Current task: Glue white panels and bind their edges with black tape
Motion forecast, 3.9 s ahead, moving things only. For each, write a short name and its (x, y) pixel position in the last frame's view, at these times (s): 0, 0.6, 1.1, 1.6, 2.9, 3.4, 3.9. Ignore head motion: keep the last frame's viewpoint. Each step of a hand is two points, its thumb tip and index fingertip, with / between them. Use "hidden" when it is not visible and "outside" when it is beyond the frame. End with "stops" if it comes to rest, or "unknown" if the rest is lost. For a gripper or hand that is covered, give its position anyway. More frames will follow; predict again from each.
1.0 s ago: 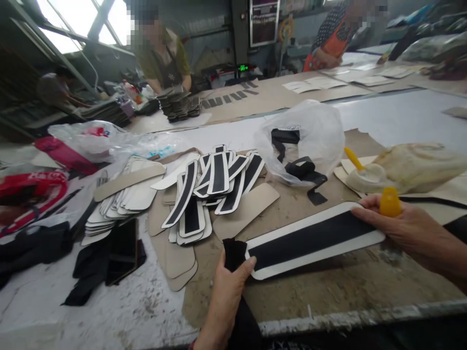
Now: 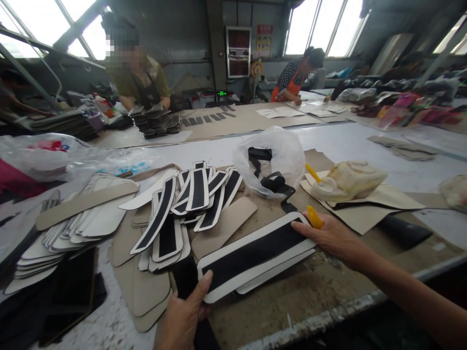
yellow-handled glue brush: (318, 228) (331, 229) (319, 230) (318, 229) (291, 216) (294, 227) (298, 238)
bunch of black tape strips: (186, 279) (187, 274) hidden hidden (133, 271) (215, 280) (219, 276)
white rounded panel: (257, 256) (262, 255) (249, 251) (249, 251) (224, 226) (182, 199) (182, 199)
black tape strip: (257, 256) (260, 256) (247, 252) (248, 252) (225, 226) (182, 199) (182, 199)
right hand: (292, 224)/(304, 233) (308, 221)/(309, 230) (293, 224)/(309, 237) (293, 221)/(306, 235) (276, 195)/(282, 215) unknown

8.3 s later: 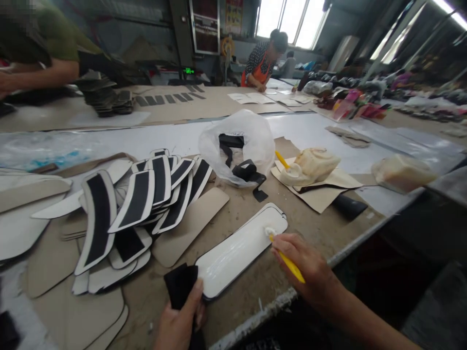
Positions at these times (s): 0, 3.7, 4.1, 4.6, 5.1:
yellow-handled glue brush: (286, 259) (270, 241) (229, 248) (219, 250) (217, 250)
bunch of black tape strips: (182, 286) (161, 300) (172, 292) (176, 289) (176, 287)
black tape strip: hidden (280, 269) (244, 268) (236, 265) (234, 267)
left hand: (202, 281)/(192, 316) (190, 287)/(190, 308) (191, 280)/(196, 294) (194, 277)/(196, 299) (195, 277)/(196, 301)
right hand: (279, 259)/(266, 252) (255, 251)/(270, 259) (221, 264)/(233, 266) (213, 263)/(222, 264) (211, 265)/(223, 264)

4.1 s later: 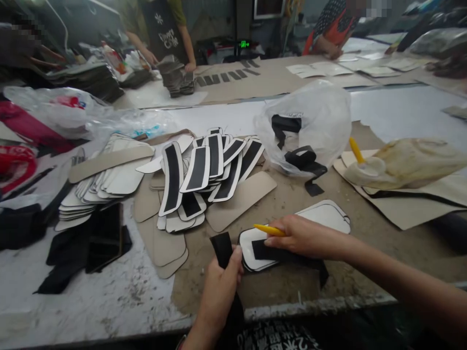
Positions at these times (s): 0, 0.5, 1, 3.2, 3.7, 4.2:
yellow-handled glue brush: (277, 232) (265, 230) (264, 230) (333, 210) (358, 224) (368, 220)
black tape strip: (292, 256) (281, 250) (282, 251) (278, 237) (282, 237) (288, 239)
right hand: (268, 243)/(279, 250) (259, 240)/(267, 244) (258, 241)/(269, 244) (314, 216)/(325, 211) (345, 216)/(346, 222) (343, 219)/(343, 223)

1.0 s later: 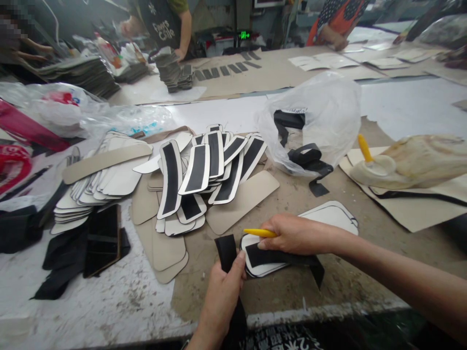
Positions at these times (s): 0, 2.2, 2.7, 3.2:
yellow-handled glue brush: (269, 234) (341, 212) (368, 227) (381, 225)
black tape strip: (287, 258) (283, 240) (287, 240) (294, 243)
right hand: (262, 247)/(274, 250) (320, 218)/(332, 213) (355, 219)/(355, 225) (353, 223)/(353, 227)

